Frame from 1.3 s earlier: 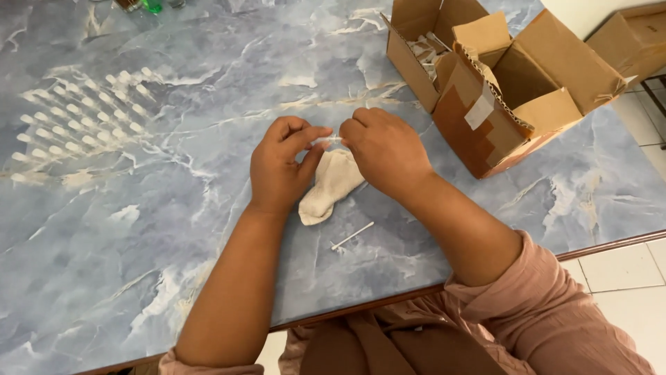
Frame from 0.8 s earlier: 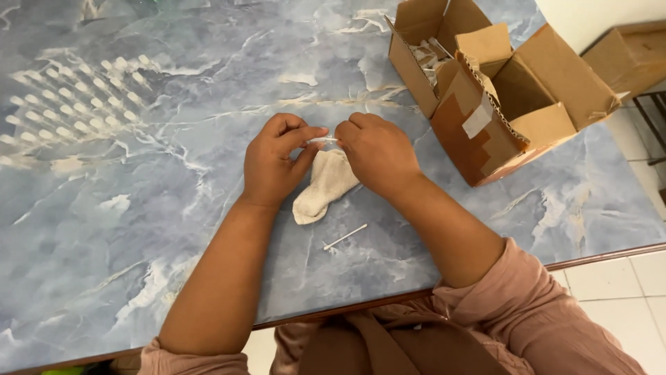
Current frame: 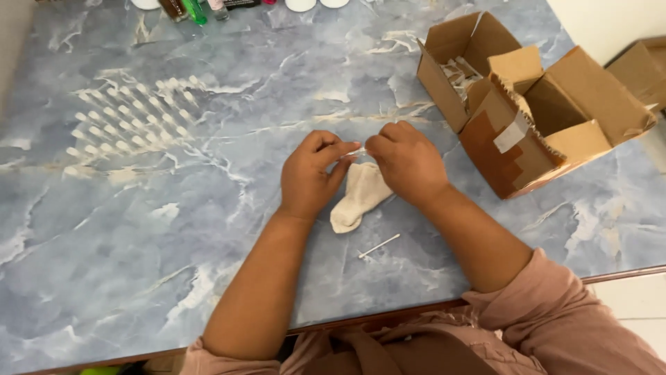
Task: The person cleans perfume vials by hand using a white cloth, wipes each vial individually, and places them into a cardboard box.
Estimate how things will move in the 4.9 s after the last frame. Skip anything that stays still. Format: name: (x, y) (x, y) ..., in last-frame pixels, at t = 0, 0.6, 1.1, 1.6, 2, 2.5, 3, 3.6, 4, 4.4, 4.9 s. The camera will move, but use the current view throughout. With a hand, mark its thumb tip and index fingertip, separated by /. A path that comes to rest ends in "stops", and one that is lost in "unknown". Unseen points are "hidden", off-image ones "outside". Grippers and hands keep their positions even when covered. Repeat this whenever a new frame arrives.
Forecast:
small clear perfume vial: (352, 153) (348, 152) (350, 152) (351, 153) (350, 153) (350, 155) (350, 154) (331, 142) (333, 143) (332, 142) (330, 136)
white cotton swab: (362, 151) (360, 152) (361, 151) (363, 152) (361, 153) (361, 154) (363, 152) (396, 175) (398, 187) (387, 221) (387, 221)
left hand: (350, 156)/(355, 146) (348, 155)/(353, 144) (349, 156)/(354, 144) (350, 157)/(355, 144) (351, 156)/(355, 144) (350, 157)/(355, 145) (351, 158)/(355, 145) (337, 149)/(337, 132) (341, 149)/(340, 135) (340, 150)/(339, 134) (336, 148)/(332, 125)
right hand: (374, 146)/(376, 152) (370, 149)/(373, 150) (370, 150)/(375, 153) (370, 151)/(375, 153) (369, 152)/(371, 153) (368, 151)/(368, 153) (370, 151)/(373, 152) (380, 183)/(383, 181) (383, 200)/(388, 197) (379, 202)/(384, 200) (359, 166)/(357, 162)

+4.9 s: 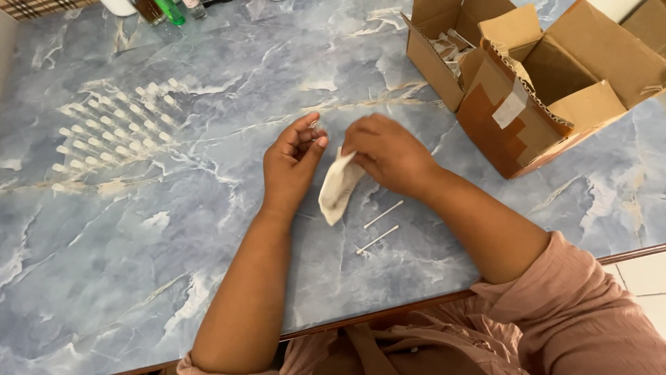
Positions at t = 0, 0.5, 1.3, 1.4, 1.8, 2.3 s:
small clear perfume vial: (315, 127) (334, 141) (328, 140) (327, 141) (321, 144) (334, 137)
white sock-like cloth: (339, 184) (349, 165) (347, 165) (346, 165) (346, 162) (346, 158)
left hand: (323, 139)/(316, 116) (346, 153)/(342, 130) (342, 148)/(335, 130) (341, 148)/(334, 130) (332, 141)/(331, 125) (339, 146)/(336, 130)
right hand: (349, 157)/(346, 152) (354, 132)/(362, 126) (344, 137)/(343, 127) (342, 140)/(341, 127) (340, 145)/(342, 125) (350, 136)/(350, 124)

